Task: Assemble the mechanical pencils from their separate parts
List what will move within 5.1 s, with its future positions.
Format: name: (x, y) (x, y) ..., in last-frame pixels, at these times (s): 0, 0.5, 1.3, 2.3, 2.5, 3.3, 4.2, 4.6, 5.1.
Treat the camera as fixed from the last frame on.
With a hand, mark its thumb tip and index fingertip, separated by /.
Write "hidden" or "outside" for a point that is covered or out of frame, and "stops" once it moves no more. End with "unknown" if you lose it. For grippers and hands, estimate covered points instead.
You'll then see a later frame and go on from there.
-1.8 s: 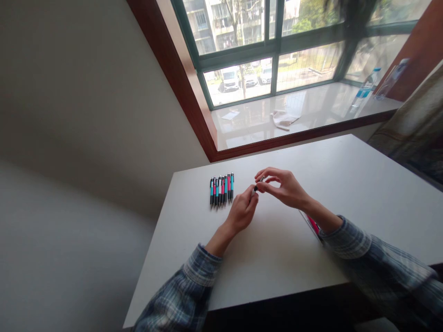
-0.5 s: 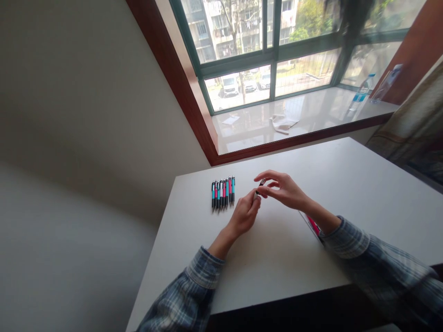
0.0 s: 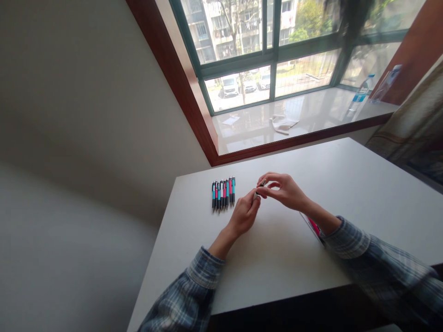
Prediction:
white mechanical pencil with black grip: (257, 194) (255, 192) (258, 189) (246, 189) (246, 189) (249, 187) (239, 192) stops
red pencil barrel: (314, 226) (314, 226) (314, 226) (314, 226) (314, 226) (314, 226) (314, 226) (314, 226) (325, 207)
left hand: (260, 196)/(264, 200) (259, 195)/(265, 196) (261, 192)/(266, 192) (249, 183)/(250, 187) (249, 184)/(250, 188) (222, 185)/(228, 171) (215, 186)/(215, 176) (219, 185)/(222, 176) (281, 191)/(288, 187)
right hand: (258, 190)/(259, 190) (258, 191)/(253, 185) (257, 185)/(262, 188) (257, 207)/(251, 203) (256, 208)/(251, 204) (260, 186)/(256, 186) (252, 206)/(246, 203) (319, 233)/(321, 231) (324, 213)/(320, 207)

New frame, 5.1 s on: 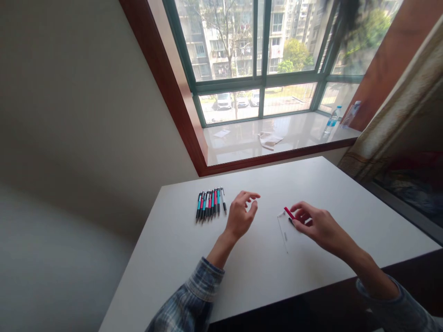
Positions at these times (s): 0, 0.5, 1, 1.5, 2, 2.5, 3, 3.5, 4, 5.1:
red pencil barrel: (291, 214) (255, 190) (252, 194) (250, 194) (247, 193) (250, 194) (253, 196) stops
black pencil grip section: (292, 221) (292, 221) (287, 201) (261, 194) (257, 199) stops
small silver connector: (282, 211) (282, 211) (282, 211) (282, 211) (281, 205) (279, 199) (265, 198) stops
left hand: (257, 201)/(263, 197) (258, 191)/(259, 193) (260, 197)/(261, 197) (263, 198)/(258, 194) (257, 193)/(258, 192) (261, 197)/(260, 196) (265, 200)/(263, 199) stops
right hand: (291, 220)/(289, 215) (273, 200)/(273, 199) (286, 204)/(280, 198) (266, 195)/(267, 191) (274, 213)/(272, 206) (279, 202)/(280, 201) (267, 200)/(266, 198) stops

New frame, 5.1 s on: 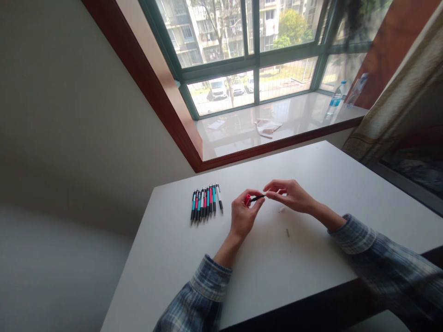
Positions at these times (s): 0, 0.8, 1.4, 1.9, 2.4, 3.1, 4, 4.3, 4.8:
small silver connector: (265, 196) (266, 196) (267, 197) (260, 190) (254, 190) (261, 194) hidden hidden hidden
silver cone tip: (282, 210) (282, 210) (282, 210) (282, 210) (279, 210) (255, 177) (257, 193) stops
left hand: (266, 198)/(263, 197) (267, 198)/(265, 198) (267, 199)/(265, 199) (260, 193)/(258, 193) (254, 192)/(257, 189) (261, 199)/(266, 194) (259, 196)/(264, 198) (258, 197)/(261, 202) (256, 196)/(262, 192)
right hand: (266, 195)/(265, 195) (266, 195)/(270, 200) (266, 196)/(273, 202) (275, 200)/(274, 197) (281, 214)/(279, 213) (259, 178)/(255, 178) (249, 196)/(247, 195) (252, 195)/(248, 195) (258, 197)/(256, 198)

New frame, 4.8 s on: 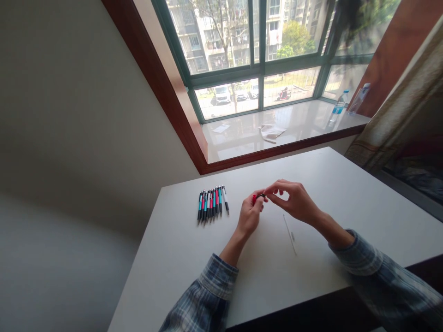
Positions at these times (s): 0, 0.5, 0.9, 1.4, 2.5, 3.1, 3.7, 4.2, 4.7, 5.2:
thin lead refill tube: (290, 235) (290, 235) (290, 235) (290, 235) (275, 206) (261, 192) (265, 195) stops
small metal spring: (293, 237) (293, 237) (293, 237) (295, 229) (272, 196) (261, 185) (266, 180) (267, 181) (267, 182) (264, 187)
left hand: (264, 196)/(270, 193) (263, 198)/(269, 197) (265, 198)/(271, 197) (264, 199)/(270, 196) (262, 195)/(262, 194) (264, 194)/(262, 196) (267, 198)/(265, 201) stops
right hand: (268, 197)/(265, 197) (307, 231)/(303, 230) (298, 236)/(291, 237) (301, 231)/(294, 231) (268, 196)/(271, 200) (261, 183)/(261, 187) (270, 174)/(268, 173) (268, 177)/(266, 174) (269, 176)/(266, 174) (265, 184)/(262, 179)

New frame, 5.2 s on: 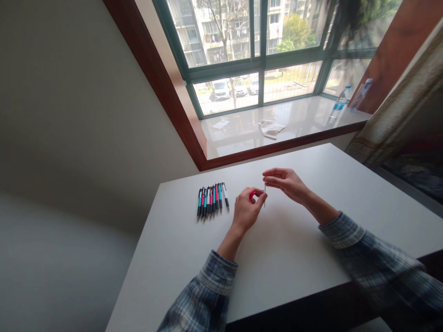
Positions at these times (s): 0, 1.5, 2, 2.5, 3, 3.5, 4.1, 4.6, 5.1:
red pencil barrel: (252, 196) (257, 195) (256, 195) (251, 193) (247, 190) (245, 191) (255, 196) (257, 196) (256, 192)
black pencil grip section: hidden hidden hidden hidden hidden (265, 175) (271, 170) (265, 180) (262, 184)
silver cone tip: hidden hidden hidden hidden hidden (271, 171) (277, 164) (268, 174) (265, 179)
thin lead refill tube: (265, 192) (261, 185) (260, 186) (250, 183) (241, 180) (243, 179) (260, 183) (261, 188) hidden
small metal spring: (265, 184) (263, 179) (255, 178) (247, 177) (240, 176) (243, 176) (261, 181) hidden hidden
right hand: (266, 180)/(263, 175) (262, 188)/(260, 187) (261, 191)/(260, 189) (261, 188)/(257, 183) (262, 186)/(257, 185) (272, 170)/(270, 169) (280, 165)/(276, 161) (270, 175)/(267, 170) (266, 181)/(263, 177)

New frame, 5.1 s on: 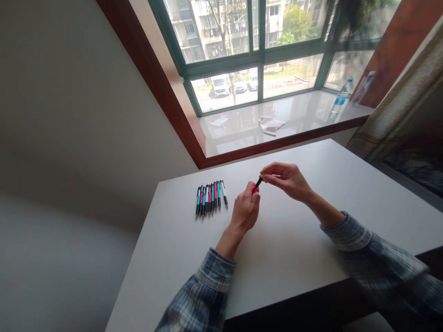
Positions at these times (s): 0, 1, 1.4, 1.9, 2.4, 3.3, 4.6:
left hand: (256, 191)/(258, 196) (258, 191)/(260, 195) (258, 190)/(260, 196) (261, 189)/(262, 193) (261, 190)/(261, 192) (259, 190)/(262, 192) (261, 186)/(265, 189)
right hand: (263, 179)/(260, 175) (259, 184)/(258, 180) (261, 183)/(257, 180) (258, 187)/(261, 186) (261, 182)/(264, 184) (260, 185)/(265, 188) (265, 188)/(259, 188)

